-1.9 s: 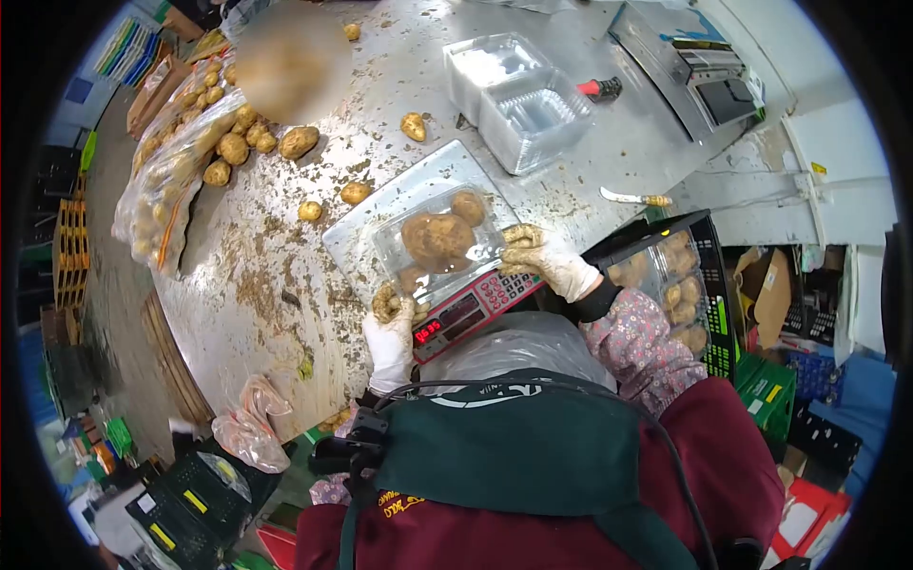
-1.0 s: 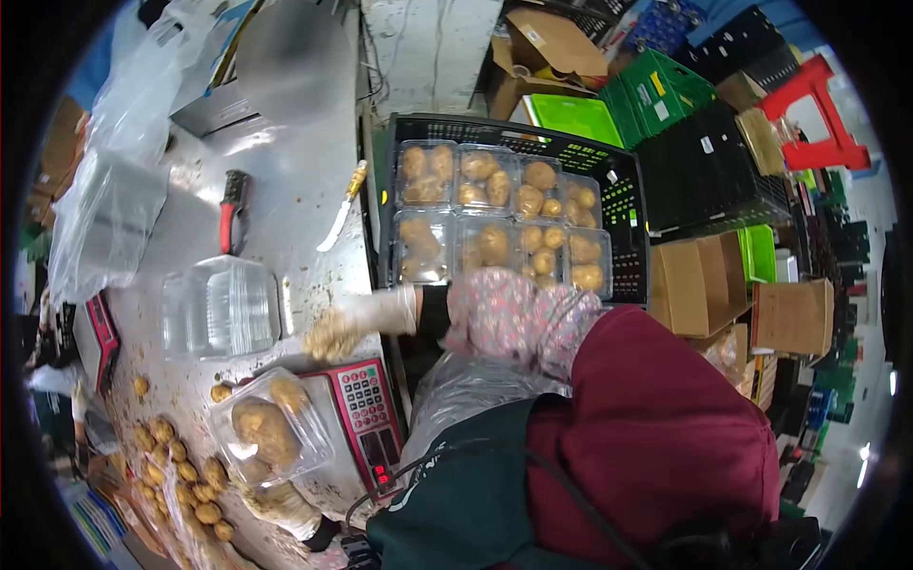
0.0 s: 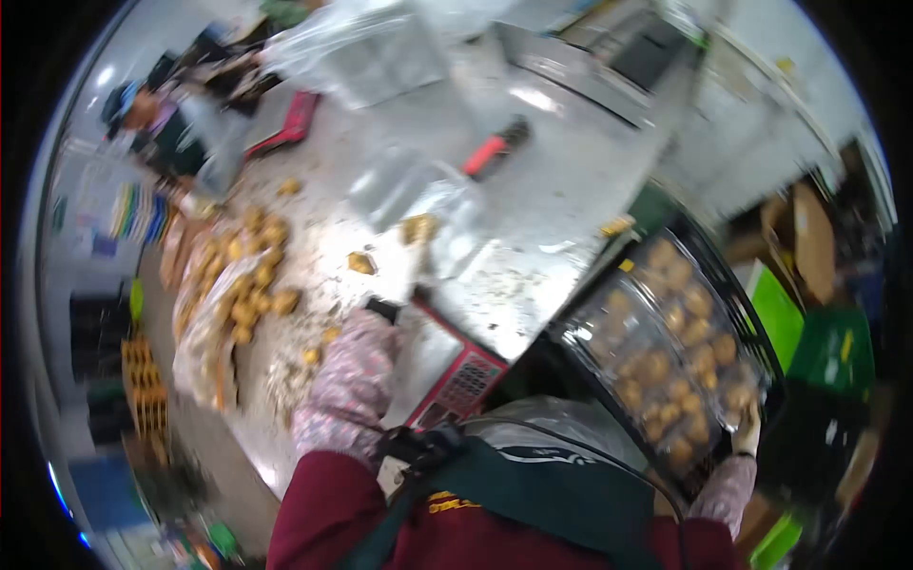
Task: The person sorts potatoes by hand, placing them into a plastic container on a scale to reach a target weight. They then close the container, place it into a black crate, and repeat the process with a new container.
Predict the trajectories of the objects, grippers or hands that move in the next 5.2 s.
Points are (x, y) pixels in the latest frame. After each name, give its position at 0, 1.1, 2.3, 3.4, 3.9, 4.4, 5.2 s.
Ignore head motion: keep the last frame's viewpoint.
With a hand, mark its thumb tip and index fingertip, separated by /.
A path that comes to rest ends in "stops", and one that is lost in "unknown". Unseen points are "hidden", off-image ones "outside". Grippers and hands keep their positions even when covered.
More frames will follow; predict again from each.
clear plastic clamshell container: (425, 211) (369, 362) stops
large oval brown potato: (285, 301) (285, 301) (256, 292) (364, 357) (379, 367) (391, 381) (391, 381)
large round brown potato: (244, 312) (244, 312) (249, 319) (287, 423) (298, 430) (296, 444) (294, 444)
left hand: (425, 226)/(422, 222) (323, 443)/(313, 432) (256, 319)/(238, 318) (299, 422)/(283, 413) (286, 439)/(288, 415) (277, 452)/(280, 428) (263, 454)/(267, 442)
right hand: (754, 405)/(744, 394) (276, 304)/(275, 296) (238, 280)/(238, 296) (337, 359)/(347, 358) (369, 379)/(348, 353) (280, 457)/(270, 433) (292, 472)/(281, 434)

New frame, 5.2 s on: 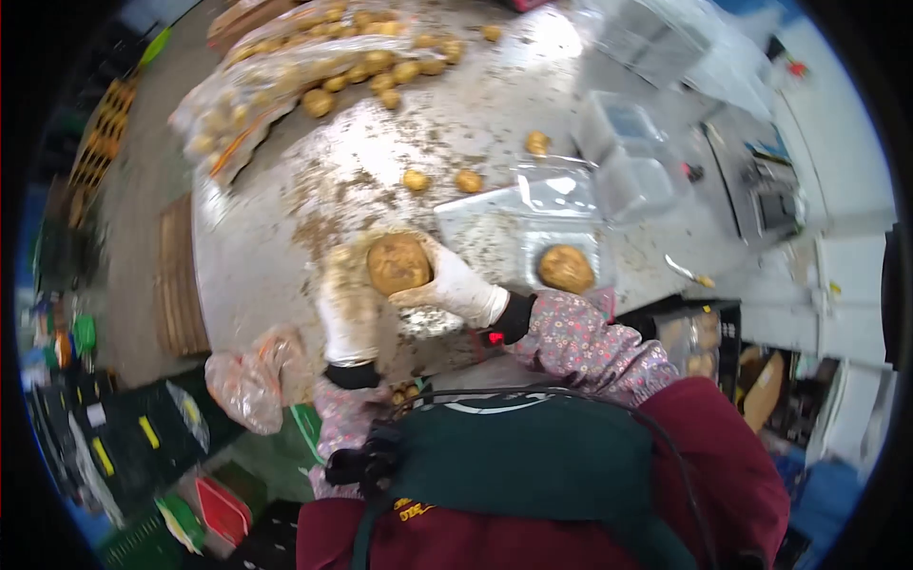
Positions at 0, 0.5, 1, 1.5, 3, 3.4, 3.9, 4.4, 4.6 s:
clear plastic clamshell container: (559, 235) (559, 235) (559, 235) (559, 235) (640, 278) (705, 348) (671, 349) hidden hidden
clear plastic clamshell container: hidden hidden hidden hidden (686, 178) (664, 156) (669, 150) (534, 241) (534, 240)
large oval brown potato: (565, 268) (565, 268) (552, 258) (544, 269) (632, 253) (717, 333) hidden hidden hidden
large round brown potato: (398, 264) (610, 235) (596, 255) (586, 255) (635, 300) (688, 368) hidden hidden hidden
left hand: (332, 253)/(351, 239) (395, 246)/(386, 246) (564, 260)/(554, 230) (411, 238)/(391, 225) (594, 242)/(599, 233) (678, 215)/(676, 197) (681, 179)/(674, 170) (545, 316)/(548, 293) (494, 281)/(494, 263)
right hand: (395, 303)/(394, 240) (600, 261)/(631, 203) (584, 275)/(625, 236) (654, 264)/(666, 248) (696, 302)/(675, 289) (714, 366)/(702, 353) (686, 367)/(688, 365) (706, 227)/(708, 213) (593, 147)/(590, 136)

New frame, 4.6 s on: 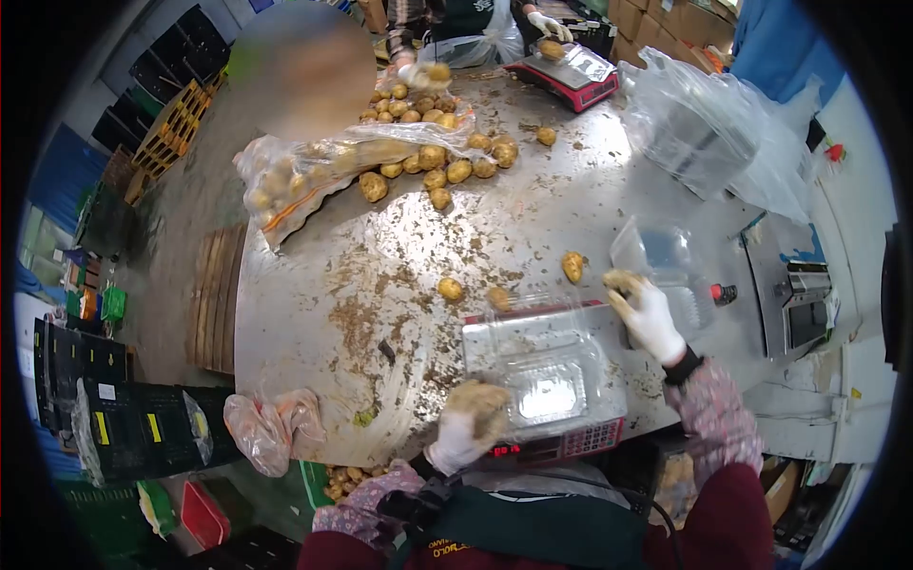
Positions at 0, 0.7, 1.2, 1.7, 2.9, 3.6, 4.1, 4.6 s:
large smooth oval potato: (432, 157) (432, 157) (409, 168) (415, 209) (414, 266) (529, 335) (564, 379) (576, 378)
muddy oval potato: (372, 187) (372, 187) (387, 190) (395, 226) (411, 298) (432, 371) (530, 382) (531, 389)
knobbly brown potato: hidden (504, 151) (472, 163) (480, 203) (503, 216) stops
rough brown potato: hidden hidden (435, 157) (445, 191) (449, 223) stops
round yellow potato: hidden hidden hidden (394, 195) (394, 258) stops
round speckled potato: hidden hidden hidden (418, 189) hidden (430, 252) stops
small yellow potato: hidden (465, 172) (465, 172) (463, 245) hidden (471, 274) stops
small round potato: hidden (421, 181) (421, 181) (438, 217) hidden (461, 250) stops
small oval brown potato: hidden (488, 167) (488, 167) (495, 237) hidden (500, 248) stops
left hand: (500, 412)/(502, 397) (358, 171)/(361, 174) (391, 155)/(393, 160) (400, 197)/(391, 189) (411, 314)/(400, 288) (398, 363)/(432, 345) (544, 401)/(532, 364) (357, 382)/(336, 369)
right hand: (617, 292)/(617, 278) (499, 121)/(499, 130) (437, 136)/(449, 148) (448, 171)/(453, 177) (424, 255)/(413, 266) (538, 320)/(513, 299) (561, 391)/(596, 354) (649, 398)/(659, 379)

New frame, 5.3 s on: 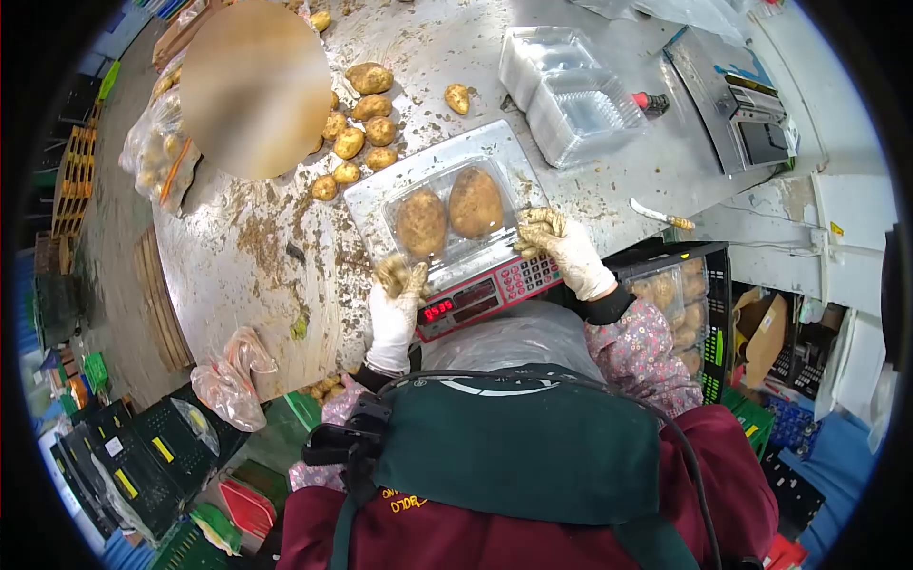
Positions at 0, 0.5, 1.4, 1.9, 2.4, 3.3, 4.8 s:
clear plastic clamshell container: (449, 217) (447, 209) (673, 356) (648, 354) hidden hidden hidden
clear plastic clamshell container: hidden (585, 94) (609, 115) (587, 96) (477, 188) (472, 202) (472, 202)
large smooth oval potato: (475, 202) (482, 203) (672, 367) (642, 356) hidden hidden hidden
muddy oval potato: (421, 224) (422, 207) (695, 348) (664, 346) hidden hidden hidden
knobbly brown potato: (369, 78) (369, 78) (369, 78) (369, 78) (369, 78) (365, 65) (465, 228)
rough brown potato: (316, 106) (316, 106) (316, 106) (316, 106) (316, 106) (311, 105) (278, 286)
left hand: (423, 272)/(399, 253) (402, 256)/(399, 242) (604, 139)/(595, 122) (582, 111)/(574, 105) (474, 272)/(470, 256) (306, 123)/(304, 110) (275, 286)/(267, 276)
right hand: (528, 227)/(521, 220) (521, 244)/(517, 236) (687, 374)/(688, 362) (681, 359)/(670, 358) (682, 196)/(688, 179) (351, 45)/(346, 58) (302, 157)/(296, 149)

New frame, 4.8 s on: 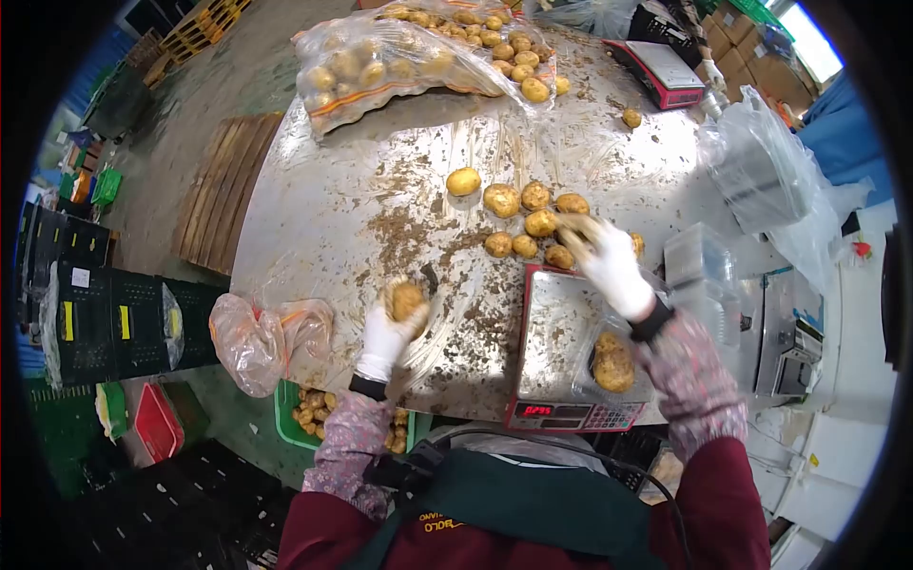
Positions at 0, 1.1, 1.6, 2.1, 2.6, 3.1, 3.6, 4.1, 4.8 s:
rough brown potato: (407, 299) (419, 322) stops
round yellow potato: (462, 182) (431, 195) (419, 247) (620, 378) (583, 364) (496, 318) (645, 410) (647, 397) (645, 397)
round speckled potato: (501, 201) (621, 225) (655, 284) (659, 358) (643, 362) stops
left hand: (420, 306)/(407, 286) (433, 179)/(438, 183) (424, 263)/(437, 241) (628, 385)/(631, 356) (600, 348)/(601, 339) (502, 311)/(510, 296) (646, 402)/(653, 351) (631, 357)/(636, 352) (610, 370)/(619, 349)
right hand: (570, 238)/(565, 225) (600, 251)/(586, 216) (641, 296)/(630, 269) (666, 368)/(678, 344) (624, 358)/(619, 342) (600, 329)/(608, 259) (636, 430)/(681, 395) (657, 410)/(701, 377) (705, 383)/(718, 369)

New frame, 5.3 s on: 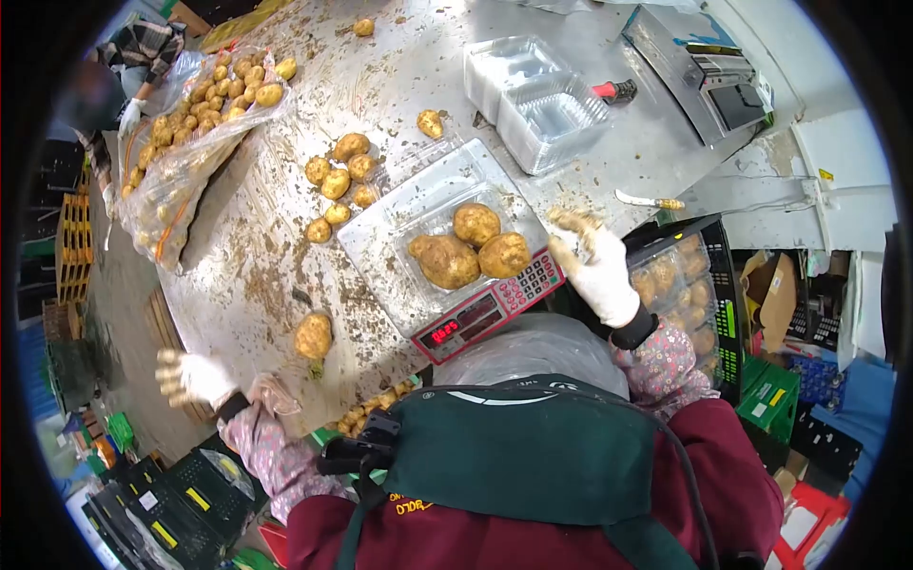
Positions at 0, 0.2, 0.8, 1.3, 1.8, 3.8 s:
clear plastic clamshell container: (456, 228) (456, 228) (456, 228) (459, 234) (461, 238) (690, 393)
left hand: (213, 337)/(166, 346) (271, 280)/(243, 268) (471, 227)/(467, 190) (363, 206)/(369, 192) (416, 289)/(420, 282) (561, 141)/(549, 140)
right hand: (554, 243)/(557, 216) (511, 272)/(513, 227) (506, 276)/(511, 226) (505, 264)/(512, 233) (529, 265)/(521, 247) (703, 403)/(699, 391)

